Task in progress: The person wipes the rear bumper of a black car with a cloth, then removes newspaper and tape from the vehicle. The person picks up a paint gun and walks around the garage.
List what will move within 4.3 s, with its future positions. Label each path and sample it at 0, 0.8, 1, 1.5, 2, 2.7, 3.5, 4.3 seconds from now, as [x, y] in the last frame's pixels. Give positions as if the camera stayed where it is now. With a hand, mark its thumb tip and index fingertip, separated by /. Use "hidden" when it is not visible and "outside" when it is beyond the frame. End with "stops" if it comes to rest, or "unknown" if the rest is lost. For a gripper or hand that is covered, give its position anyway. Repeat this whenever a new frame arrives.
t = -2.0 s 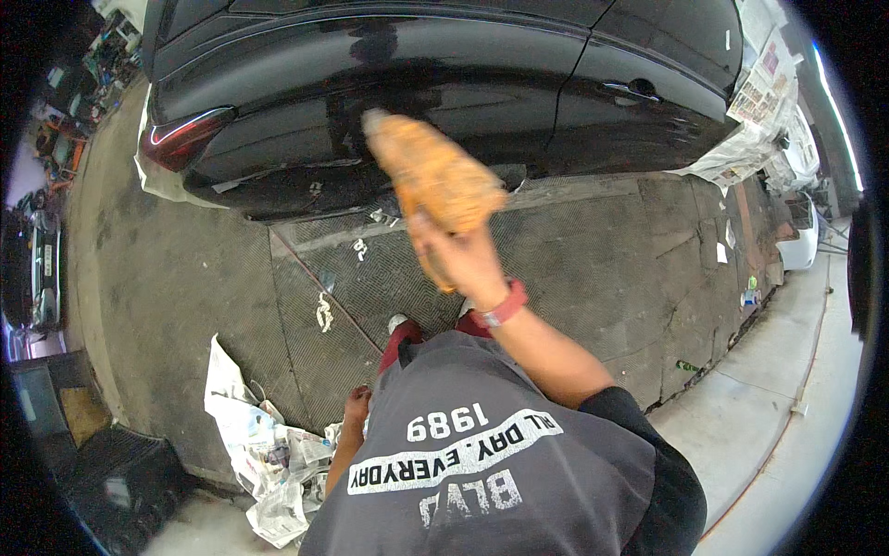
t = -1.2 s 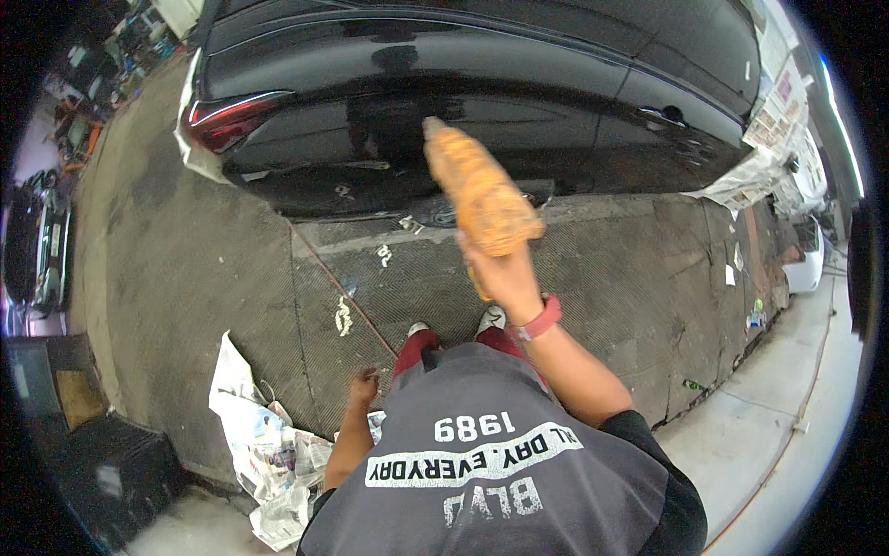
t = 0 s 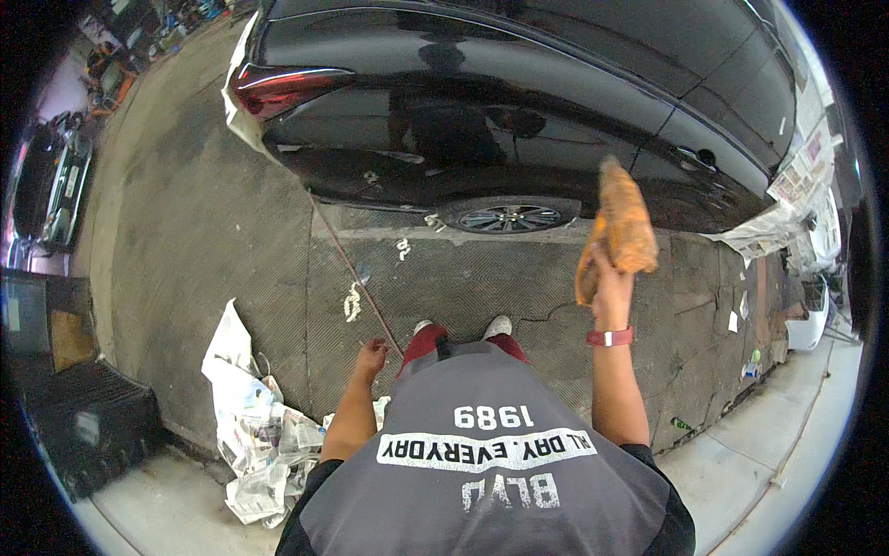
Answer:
orange heat gun: [625, 218] [400, 256] [536, 237] [593, 256] [486, 272] [581, 266] [618, 249] [562, 265]
left hand: [386, 346]/[383, 343] [376, 381]/[375, 376] [378, 368]/[377, 366] [375, 355]/[374, 349] [369, 377]/[368, 371] [395, 359]/[393, 352] [412, 378]/[406, 375] [382, 384]/[378, 381]
right hand: [594, 246]/[604, 236] [410, 290]/[412, 258] [521, 271]/[536, 248] [569, 275]/[577, 268] [484, 298]/[491, 278] [564, 286]/[572, 269] [592, 277]/[599, 268] [531, 282]/[534, 277]

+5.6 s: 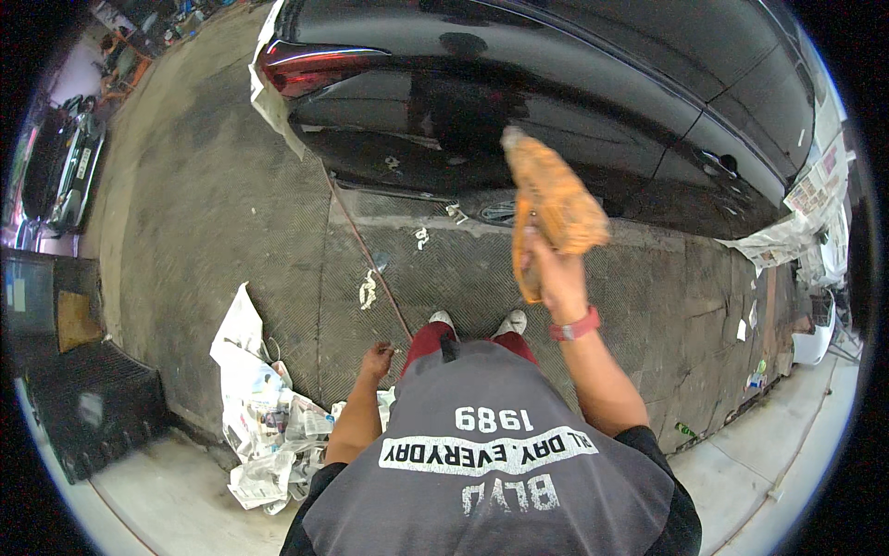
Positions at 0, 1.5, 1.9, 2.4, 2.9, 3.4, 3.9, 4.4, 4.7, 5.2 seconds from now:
orange heat gun: [556, 192] [700, 170] [444, 90] [574, 168] [710, 228] [431, 183] [479, 222] [660, 253] [604, 248] [554, 271]
left hand: [392, 348]/[388, 345] [398, 348]/[394, 343] [391, 367]/[388, 362] [395, 367]/[393, 363] [397, 339]/[395, 337] [391, 364]/[389, 361] [386, 373]/[386, 368] [387, 335]/[386, 330] [395, 356]/[394, 350] [406, 361]/[405, 357]
right hand: [529, 229]/[535, 219] [674, 183]/[670, 186] [413, 141]/[418, 139] [551, 200]/[555, 187] [682, 233]/[682, 233] [425, 223]/[426, 195] [473, 256]/[479, 232] [629, 266]/[636, 261] [590, 274]/[604, 254] [561, 296]/[562, 277]

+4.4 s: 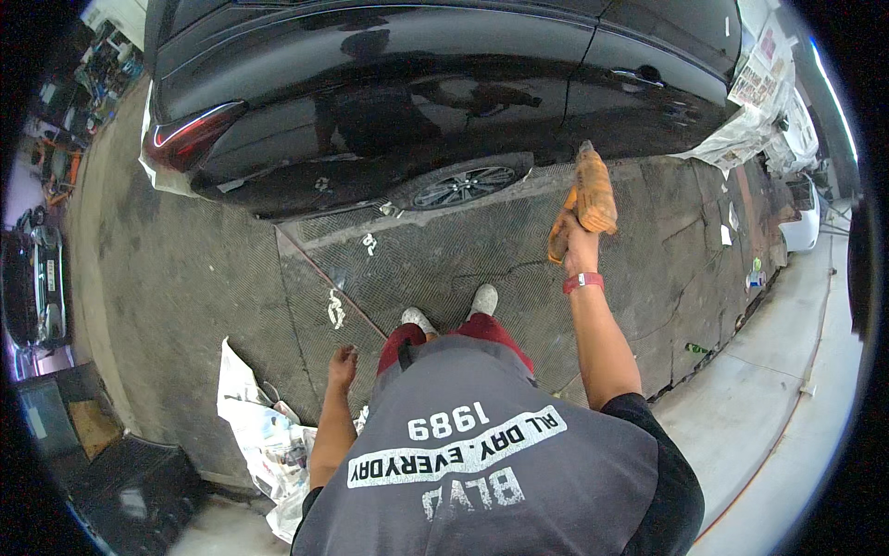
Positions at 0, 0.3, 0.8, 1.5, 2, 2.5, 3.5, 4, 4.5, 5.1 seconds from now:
orange heat gun: [594, 192] [528, 206] [482, 245] [589, 200] [464, 245] [520, 207] [456, 247] [605, 205] [558, 206] [588, 197]
left hand: [353, 351]/[352, 346] [367, 368]/[366, 363] [376, 371]/[375, 367] [394, 375]/[391, 368] [404, 361]/[397, 356] [409, 373]/[403, 366] [408, 375]/[400, 367] [401, 372]/[396, 365] [411, 365]/[403, 357] [415, 362]/[408, 356]
right hand: [564, 215]/[571, 207] [520, 237]/[530, 211] [498, 268]/[494, 248] [571, 213]/[571, 212] [479, 264]/[470, 252] [525, 241]/[527, 221] [471, 263]/[464, 248] [586, 209]/[588, 211] [547, 227]/[550, 212] [564, 223]/[568, 213]

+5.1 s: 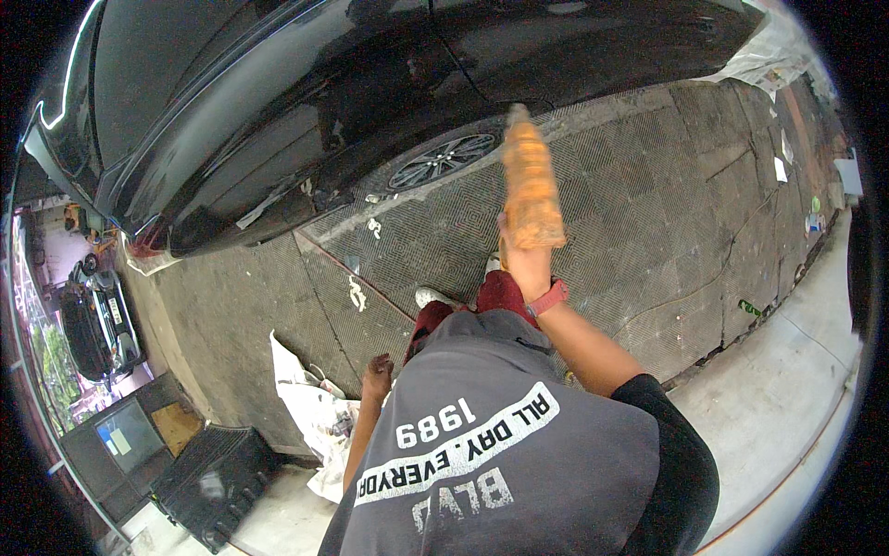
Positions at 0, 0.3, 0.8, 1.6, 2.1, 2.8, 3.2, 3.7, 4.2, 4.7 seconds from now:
orange heat gun: [531, 181] [441, 227] [457, 224] [422, 240] [459, 200] [577, 162] [450, 227] [544, 159] [501, 157] [425, 194]
right hand: [495, 224]/[504, 208] [456, 256]/[449, 233] [468, 249]/[467, 228] [442, 267]/[438, 248] [456, 244]/[456, 223] [547, 179]/[551, 174] [456, 253]/[454, 232] [498, 207]/[508, 187] [466, 213]/[469, 185] [436, 237]/[432, 213]

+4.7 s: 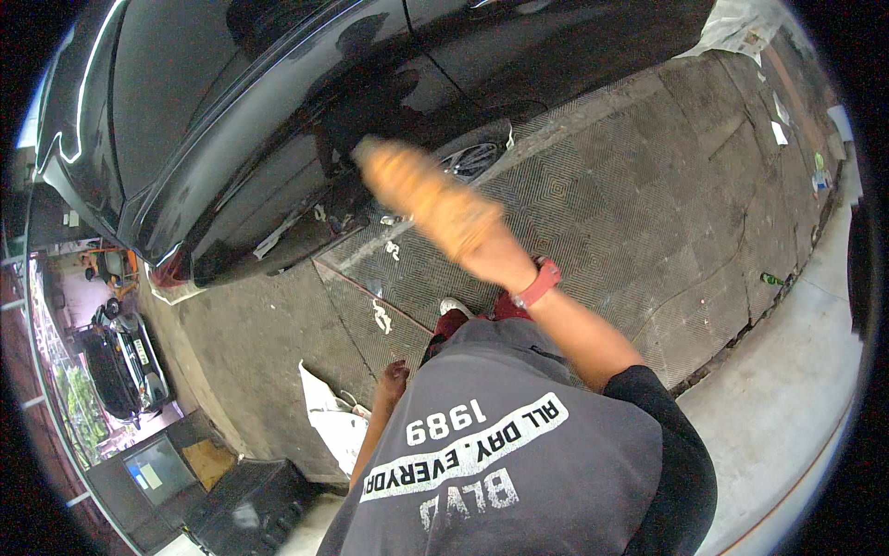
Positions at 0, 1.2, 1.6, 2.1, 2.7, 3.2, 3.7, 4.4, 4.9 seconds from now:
orange heat gun: [428, 196] [205, 338] [406, 140] [343, 254] [367, 261] [535, 169] [408, 256] [518, 188] [541, 167]
left hand: [406, 370]/[401, 363] [413, 404]/[411, 398] [406, 380]/[403, 373] [402, 361]/[400, 357] [414, 395]/[414, 391] [394, 361]/[392, 355] [405, 390]/[406, 386] [401, 383]/[400, 377] [398, 365]/[394, 359]
right hand: [443, 235]/[437, 213] [226, 356]/[219, 338] [386, 200]/[399, 175] [360, 291]/[351, 271] [377, 293]/[369, 265] [512, 208]/[518, 194] [417, 279]/[415, 261] [508, 225]/[511, 209] [523, 196]/[524, 191]

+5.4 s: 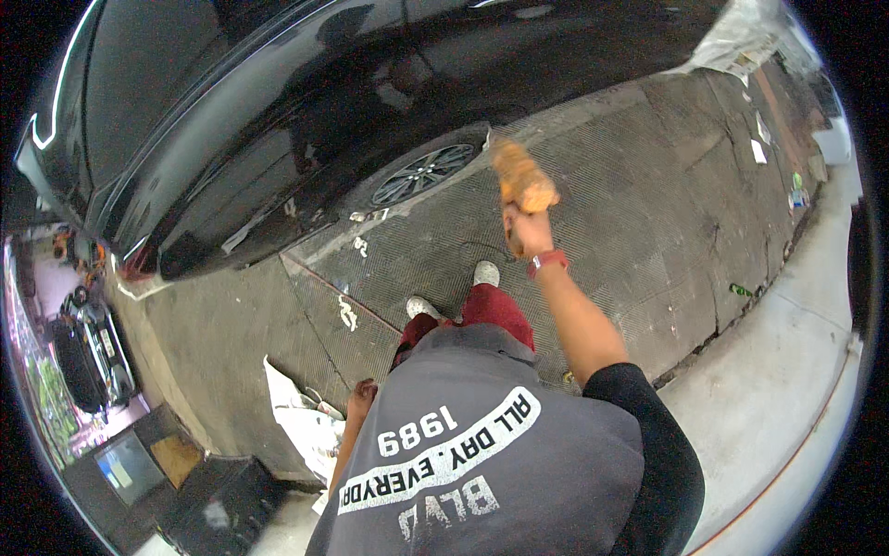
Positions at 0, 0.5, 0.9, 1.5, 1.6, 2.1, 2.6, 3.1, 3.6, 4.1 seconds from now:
orange heat gun: [524, 177] [349, 266] [435, 225] [327, 254] [375, 253] [193, 338] [266, 209] [345, 164] [158, 336] [376, 113]
left hand: [371, 387]/[367, 379] [366, 365]/[363, 359] [379, 391]/[377, 386] [366, 375]/[366, 371] [368, 378]/[368, 375] [358, 377]/[359, 374] [370, 380]/[370, 376] [356, 358]/[357, 353] [371, 384]/[370, 380] [361, 369]/[361, 365]
right hand: [506, 208]/[508, 200] [360, 294]/[360, 271] [413, 262]/[423, 253] [329, 301]/[337, 274] [350, 285]/[365, 268] [211, 360]/[203, 340] [276, 254]/[286, 234] [340, 211]/[356, 195] [177, 363]/[174, 346] [356, 167]/[376, 155]

